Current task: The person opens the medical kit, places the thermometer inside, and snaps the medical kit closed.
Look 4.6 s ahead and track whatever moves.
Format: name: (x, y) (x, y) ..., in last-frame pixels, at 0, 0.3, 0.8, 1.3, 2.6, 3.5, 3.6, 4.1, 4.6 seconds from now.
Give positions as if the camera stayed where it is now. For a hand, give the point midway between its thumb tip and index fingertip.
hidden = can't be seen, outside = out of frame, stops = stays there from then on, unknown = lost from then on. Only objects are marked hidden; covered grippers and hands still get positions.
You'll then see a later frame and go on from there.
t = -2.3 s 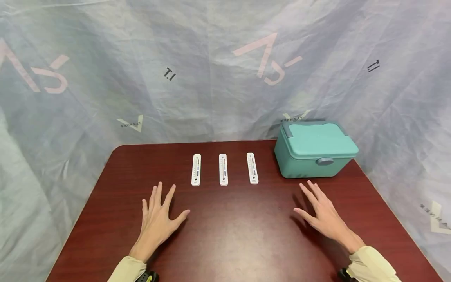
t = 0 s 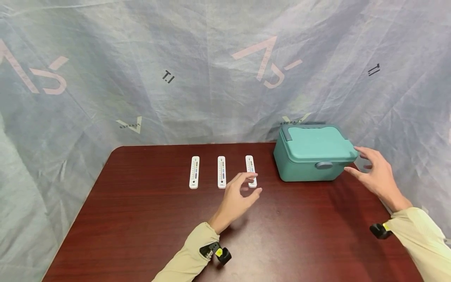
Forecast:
left hand: (260, 183) (272, 178) (291, 175) (305, 172) (316, 165) (317, 163) (317, 163) (319, 164) (321, 165)
right hand: (351, 158) (347, 155) (343, 154) (343, 155) (339, 156) stops

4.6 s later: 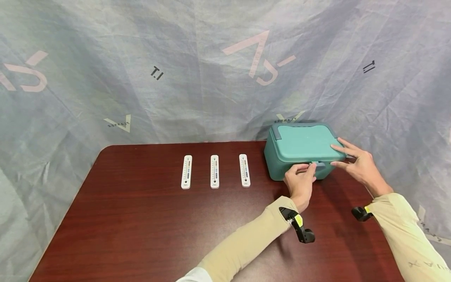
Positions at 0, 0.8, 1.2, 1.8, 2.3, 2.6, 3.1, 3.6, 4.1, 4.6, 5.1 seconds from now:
left hand: (315, 165) (314, 169) (313, 172) (306, 174) (293, 170) (287, 167) (287, 160) (288, 159) (288, 159) (289, 157) (290, 154)
right hand: (333, 154) (333, 154) (333, 154) (333, 155) (333, 155) (333, 155) (334, 156) (339, 155) (340, 156) (341, 155) (345, 150)

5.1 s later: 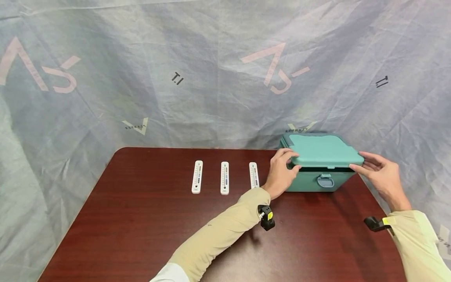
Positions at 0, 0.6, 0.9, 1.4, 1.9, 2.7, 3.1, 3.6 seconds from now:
left hand: (302, 161) (303, 155) (303, 152) (305, 147) (305, 143) (306, 137) (306, 133) (306, 127)
right hand: (358, 160) (361, 156) (362, 153) (364, 148) (366, 145) (369, 139) (368, 135) (367, 128)

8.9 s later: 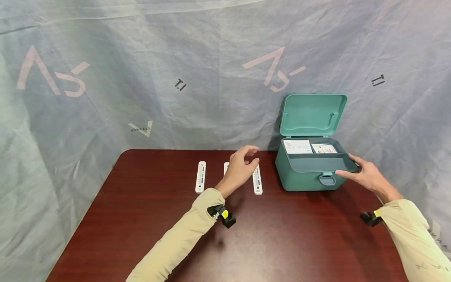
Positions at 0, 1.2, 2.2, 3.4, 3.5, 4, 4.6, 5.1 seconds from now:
white flat thermometer: (257, 179) (257, 179) (257, 179) (257, 175) (258, 175) (261, 176) (261, 175) (265, 172)
left hand: (259, 154) (256, 172) (260, 180) (259, 182) (258, 182) (255, 187) (255, 185) (258, 181)

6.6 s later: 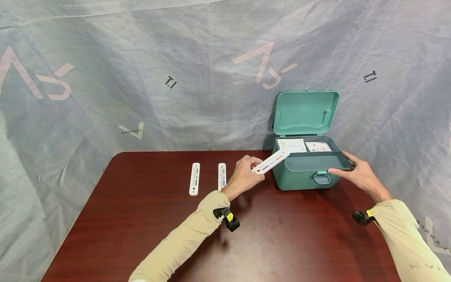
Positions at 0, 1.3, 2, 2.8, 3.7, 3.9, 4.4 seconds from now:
white flat thermometer: (271, 162) (287, 157) (293, 154) (299, 154) (308, 154) (309, 155) (312, 154)
left hand: (263, 171) (277, 164) (281, 159) (287, 157) (297, 154) (299, 155) (301, 155)

